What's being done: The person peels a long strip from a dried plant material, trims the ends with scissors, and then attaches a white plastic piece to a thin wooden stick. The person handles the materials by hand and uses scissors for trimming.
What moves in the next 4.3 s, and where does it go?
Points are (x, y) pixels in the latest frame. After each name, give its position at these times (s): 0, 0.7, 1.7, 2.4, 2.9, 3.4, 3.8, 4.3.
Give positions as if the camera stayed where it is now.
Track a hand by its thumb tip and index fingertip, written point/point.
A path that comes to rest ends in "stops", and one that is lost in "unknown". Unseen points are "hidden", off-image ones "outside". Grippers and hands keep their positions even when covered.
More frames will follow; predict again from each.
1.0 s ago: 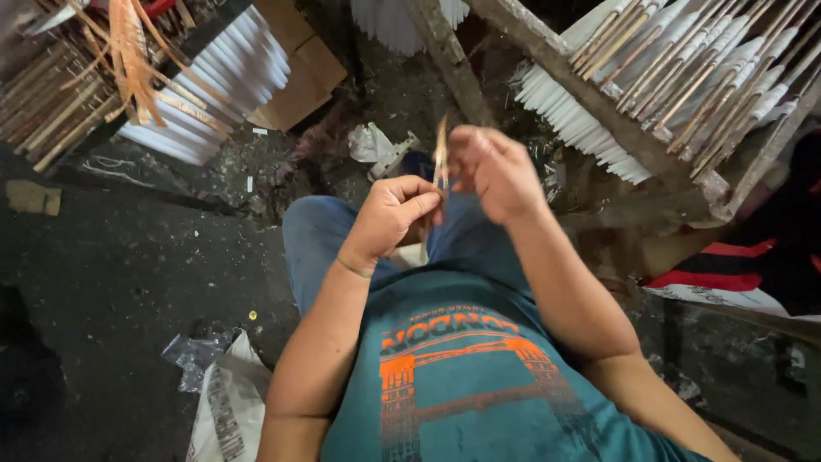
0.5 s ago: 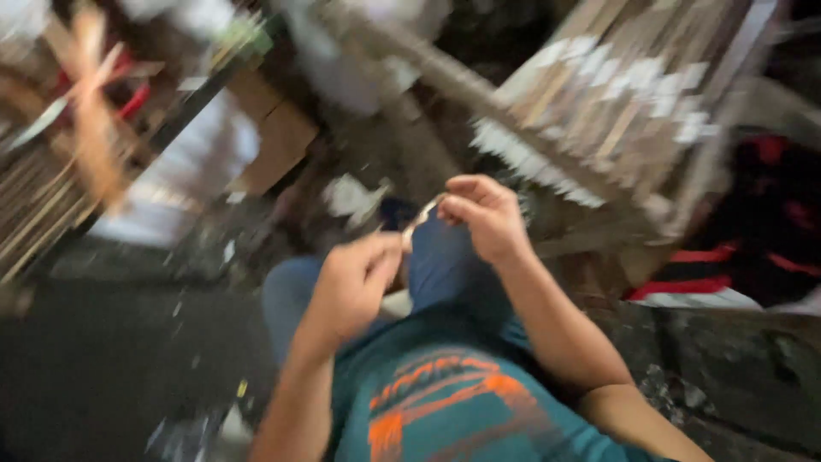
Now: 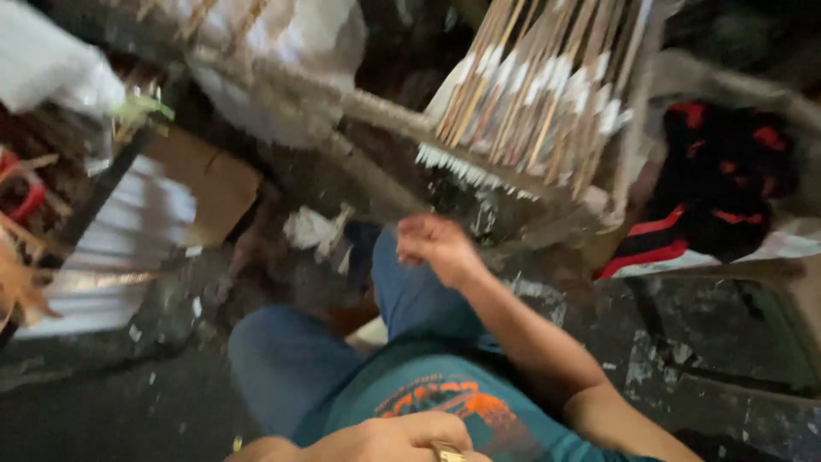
short dried plant strip: (373, 228) (386, 182) (478, 202) (368, 254) (275, 298) (235, 320) (186, 353) (253, 340)
long thin wooden stick: hidden (461, 60) (501, 3) outside outside outside outside outside
bunch of white pieces: hidden (455, 67) (465, 60) (303, 191) (186, 410) (205, 454) (209, 438) (222, 411)
left hand: outside (398, 212)/(404, 224) (458, 82)/(443, 77) (329, 219)/(307, 237) (141, 425)/(125, 407) outside (210, 427)/(209, 446) (213, 414)/(198, 377)
right hand: (402, 242)/(398, 229) (403, 232)/(397, 219) (473, 193)/(461, 197) (368, 234)/(367, 247) (282, 309)/(285, 318) (233, 323)/(241, 328) (197, 364)/(192, 362) (259, 344)/(252, 344)

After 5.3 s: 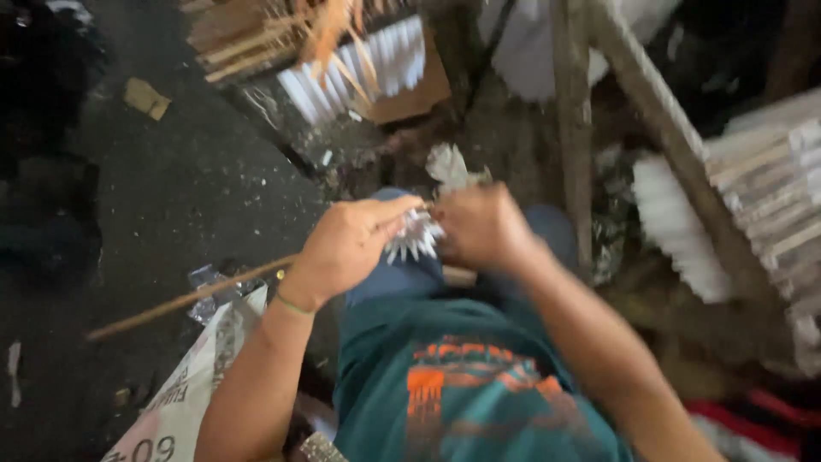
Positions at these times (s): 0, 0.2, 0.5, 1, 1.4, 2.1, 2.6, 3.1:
short dried plant strip: (431, 229) (431, 234) (431, 242) hidden hidden hidden hidden (369, 218)
long thin wooden stick: (267, 269) (261, 260) (253, 286) (209, 290) (118, 256) outside (268, 27) (268, 27)
bunch of white pieces: (414, 234) (418, 238) (412, 231) (394, 247) (415, 270) (390, 241) (381, 249) (389, 260)
left hand: (406, 221)/(424, 199) (414, 233)/(433, 221) (377, 240)/(380, 226) (388, 239)/(346, 252) (393, 255)/(359, 263) (342, 45)/(340, 31) (380, 206)/(389, 202) (385, 216)/(397, 233)
right hand: (434, 230)/(435, 230) (429, 219)/(437, 218) (431, 217)/(429, 206) (409, 234)/(398, 230) (399, 243)/(388, 251) (404, 241)/(399, 245) (389, 228)/(379, 227) (424, 192)/(434, 145)

